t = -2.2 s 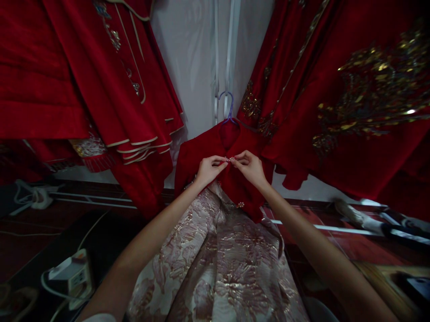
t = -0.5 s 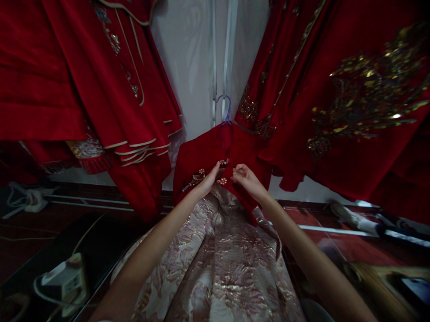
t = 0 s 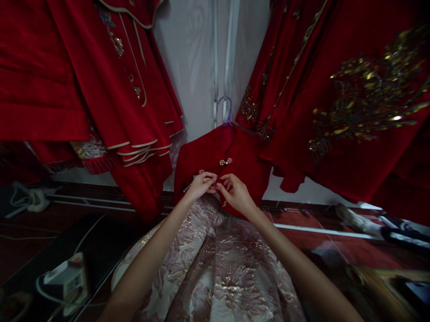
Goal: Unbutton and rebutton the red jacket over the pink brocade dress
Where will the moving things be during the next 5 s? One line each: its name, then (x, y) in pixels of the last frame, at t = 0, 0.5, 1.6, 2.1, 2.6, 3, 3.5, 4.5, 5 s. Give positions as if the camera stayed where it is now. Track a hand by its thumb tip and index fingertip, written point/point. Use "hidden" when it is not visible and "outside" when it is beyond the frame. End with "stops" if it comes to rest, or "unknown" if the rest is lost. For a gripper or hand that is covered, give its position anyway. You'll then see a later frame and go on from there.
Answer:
left hand: (218, 177)/(217, 176) (212, 185)/(205, 178) (205, 175)/(204, 172) (203, 179)/(200, 177) (197, 194)/(196, 191) (203, 197)/(199, 191) (202, 193)/(201, 191) (200, 193)/(197, 188) (202, 193)/(203, 190)
right hand: (221, 185)/(222, 180) (217, 189)/(219, 184) (209, 173)/(207, 170) (216, 178)/(212, 175) (219, 199)/(222, 199) (219, 202)/(223, 198) (207, 189)/(206, 187) (209, 192)/(209, 188) (209, 193)/(208, 190)

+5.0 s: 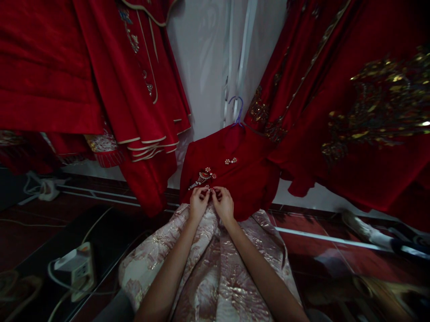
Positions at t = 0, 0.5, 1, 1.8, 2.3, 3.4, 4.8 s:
red jacket: (230, 168) (231, 167) (232, 166) (237, 171) (238, 172) (236, 144) (189, 187)
pink brocade dress: (216, 267) (216, 267) (216, 267) (216, 267) (216, 267) (216, 267) (220, 241)
left hand: (209, 192)/(209, 189) (209, 192)/(207, 192) (210, 173)/(212, 172) (235, 163)/(235, 160) (233, 163)/(232, 163) (202, 148)/(199, 150) (190, 155)/(190, 156)
right hand: (215, 192)/(214, 189) (214, 192)/(214, 190) (230, 202)/(228, 200) (242, 207)/(239, 205) (223, 208)/(219, 199) (265, 137)/(269, 143) (290, 157)/(292, 159)

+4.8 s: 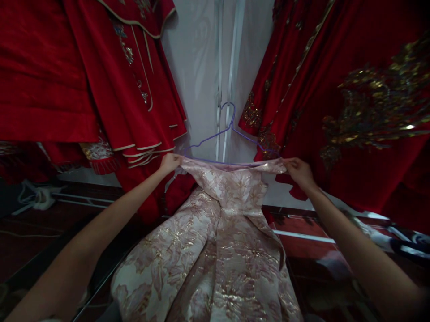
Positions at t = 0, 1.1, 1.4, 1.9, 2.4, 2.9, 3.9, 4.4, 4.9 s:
red jacket: (180, 190) (180, 190) (180, 190) (180, 190) (180, 190) (180, 190) (180, 190) (182, 184) (203, 165)
left hand: (185, 160)/(185, 161) (224, 171)/(227, 172) (225, 172)/(227, 172) (228, 167)/(231, 168) (180, 158)/(180, 157) (185, 150)/(186, 150) (191, 146)/(195, 150) (187, 162)/(186, 163) (217, 129)/(215, 132)
right hand: (283, 160)/(284, 161) (295, 161)/(295, 163) unknown

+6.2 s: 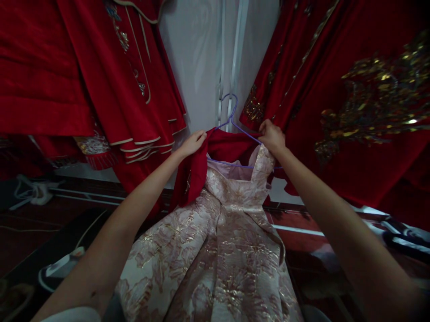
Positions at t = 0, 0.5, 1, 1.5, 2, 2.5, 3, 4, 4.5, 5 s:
red jacket: (212, 148) (230, 149) (229, 154) (229, 167) stops
left hand: (207, 134)/(205, 141) (208, 138)/(207, 145) (227, 154)/(225, 159) (224, 167)/(222, 163) (226, 170)/(227, 167) (228, 169)/(230, 167) (231, 166)/(235, 166) (197, 174)/(202, 173) (199, 173)/(204, 172) (206, 175)/(207, 172)
right hand: (261, 139)/(261, 131) (292, 148)/(296, 141) (240, 156)/(243, 156) (237, 167)/(235, 158) (232, 165)/(231, 162) (232, 165)/(231, 158) (233, 170)/(233, 155) (218, 182)/(217, 178) (212, 174)/(209, 173) (210, 173)/(210, 170)

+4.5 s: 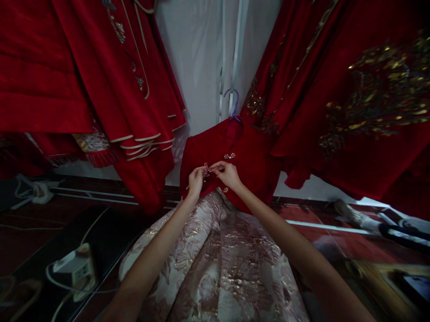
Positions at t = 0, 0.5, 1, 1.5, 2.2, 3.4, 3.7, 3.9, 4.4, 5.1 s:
left hand: (201, 169)/(206, 168) (209, 171)/(209, 167) (205, 172)/(206, 170) (206, 195)/(206, 189) (209, 195)/(208, 192) (212, 197)/(212, 193) (213, 196)/(211, 195) (213, 196)/(211, 195) (208, 177)/(209, 175) (212, 170)/(213, 171)
right hand: (215, 170)/(212, 168) (213, 168)/(212, 166) (217, 168)/(214, 167) (223, 195)/(226, 193) (214, 194)/(215, 190) (222, 194)/(222, 188) (218, 195)/(219, 192) (217, 195)/(218, 193) (220, 198)/(221, 196) (225, 201)/(224, 198)

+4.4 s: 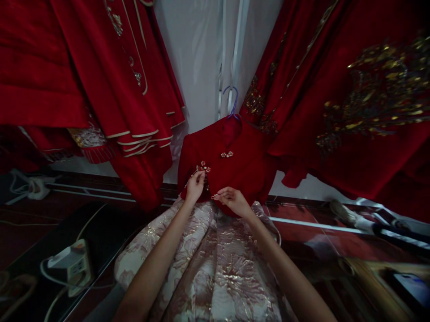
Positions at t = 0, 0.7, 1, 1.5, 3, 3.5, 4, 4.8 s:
red jacket: (227, 163) (228, 164) (229, 167) (232, 166) (231, 138) (231, 143) (236, 155) (184, 175)
pink brocade dress: (215, 263) (215, 263) (215, 263) (215, 263) (215, 263) (215, 263) (215, 263) (218, 234)
left hand: (205, 174)/(207, 173) (210, 168)/(210, 169) (226, 160)/(227, 156) (234, 156)/(233, 155) unknown
right hand: (217, 196)/(218, 194) (222, 199)/(221, 196) (234, 202)/(232, 200) (242, 205)/(239, 202) (253, 132)/(260, 134) (261, 130)/(263, 142) unknown

